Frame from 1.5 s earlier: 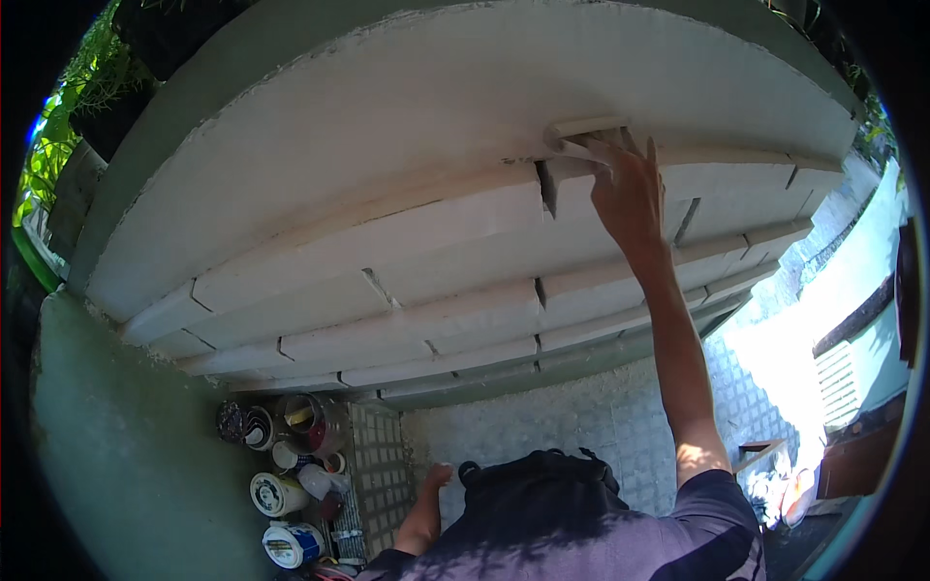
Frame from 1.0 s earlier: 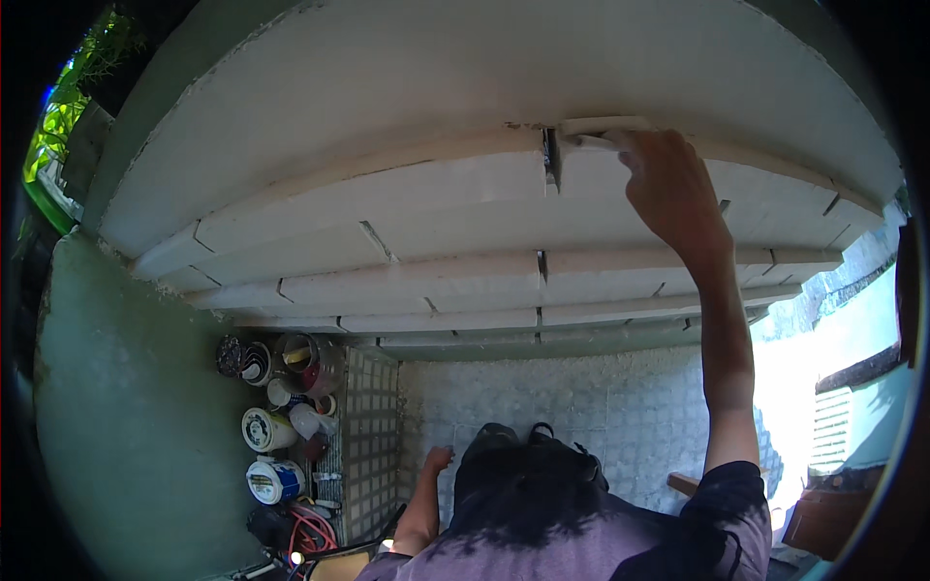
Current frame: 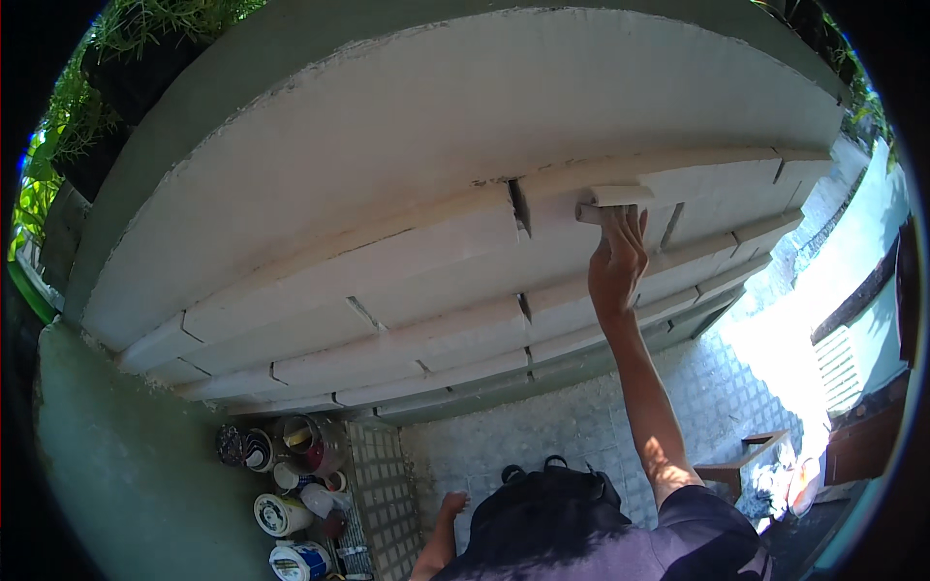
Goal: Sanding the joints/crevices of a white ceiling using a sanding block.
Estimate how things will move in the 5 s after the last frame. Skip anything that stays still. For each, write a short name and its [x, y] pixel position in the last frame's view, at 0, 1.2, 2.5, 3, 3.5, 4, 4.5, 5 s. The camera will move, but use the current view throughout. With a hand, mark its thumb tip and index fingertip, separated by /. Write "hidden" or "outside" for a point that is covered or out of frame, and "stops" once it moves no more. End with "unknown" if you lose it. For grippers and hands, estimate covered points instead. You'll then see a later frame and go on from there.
small white hand roller: [615, 200] [569, 132] [573, 141] [558, 137] [519, 107] [584, 132] [625, 129] [648, 132]
left hand: [469, 493]/[470, 495] [489, 510]/[488, 506] [473, 492]/[475, 492] [466, 477]/[470, 479] [474, 459]/[472, 457] [494, 495]/[493, 498] [514, 463]/[514, 463] [530, 439]/[528, 434]
right hand: [609, 234]/[599, 208] [593, 150]/[579, 142] [590, 158]/[565, 140] [575, 161]/[550, 149] [564, 140]/[541, 131] [623, 144]/[600, 136] [649, 144]/[635, 135] [658, 151]/[639, 136]

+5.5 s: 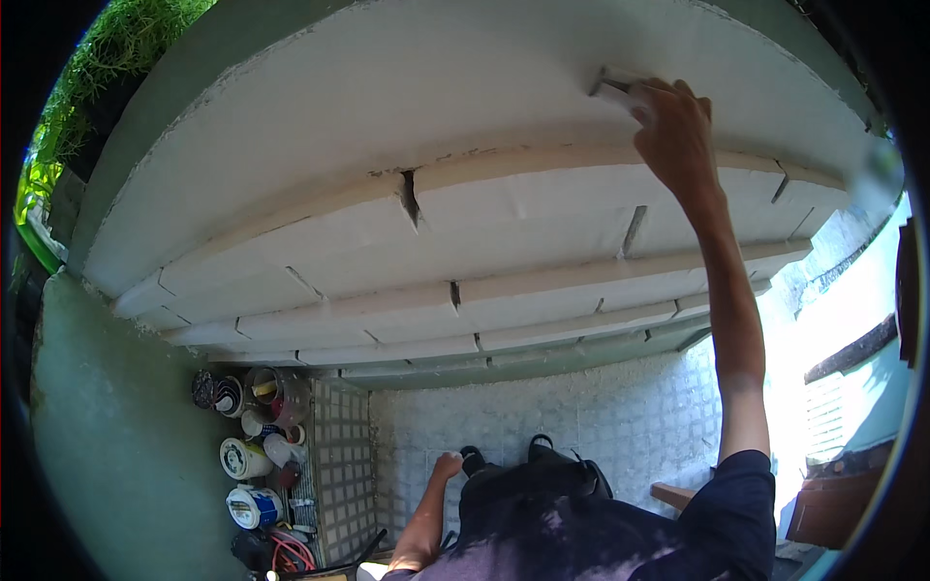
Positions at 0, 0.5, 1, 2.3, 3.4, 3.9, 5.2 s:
small white hand roller: [623, 86] [586, 95] [600, 102] [637, 96] [541, 100] [635, 90] [779, 115]
left hand: [462, 459]/[460, 459] [458, 452]/[456, 448] [445, 489]/[445, 490] [447, 455]/[450, 458] [451, 456]/[448, 454] [430, 453]/[429, 450] [442, 498]/[444, 491]
right hand: [630, 121]/[618, 105] [600, 130]/[582, 111] [609, 139]/[594, 117] [626, 125]/[625, 113] [562, 127]/[569, 123] [627, 113]/[632, 113] [771, 130]/[776, 124]

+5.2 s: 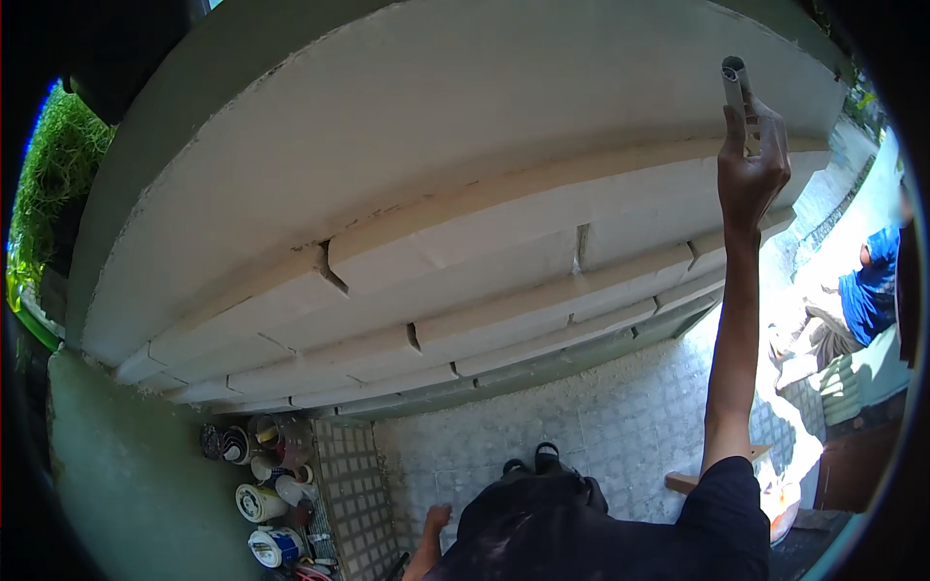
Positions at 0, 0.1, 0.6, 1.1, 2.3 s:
small white hand roller: [737, 89] [705, 93] [518, 138] [570, 126] [629, 81]
left hand: [449, 515]/[451, 508] [456, 520]/[456, 515] [449, 494]/[450, 495] [442, 491]/[439, 492] [483, 492]/[481, 485]
right hand: [729, 109]/[734, 100] [708, 112]/[714, 102] [546, 159]/[526, 140] [595, 137]/[582, 134] [631, 107]/[629, 97]

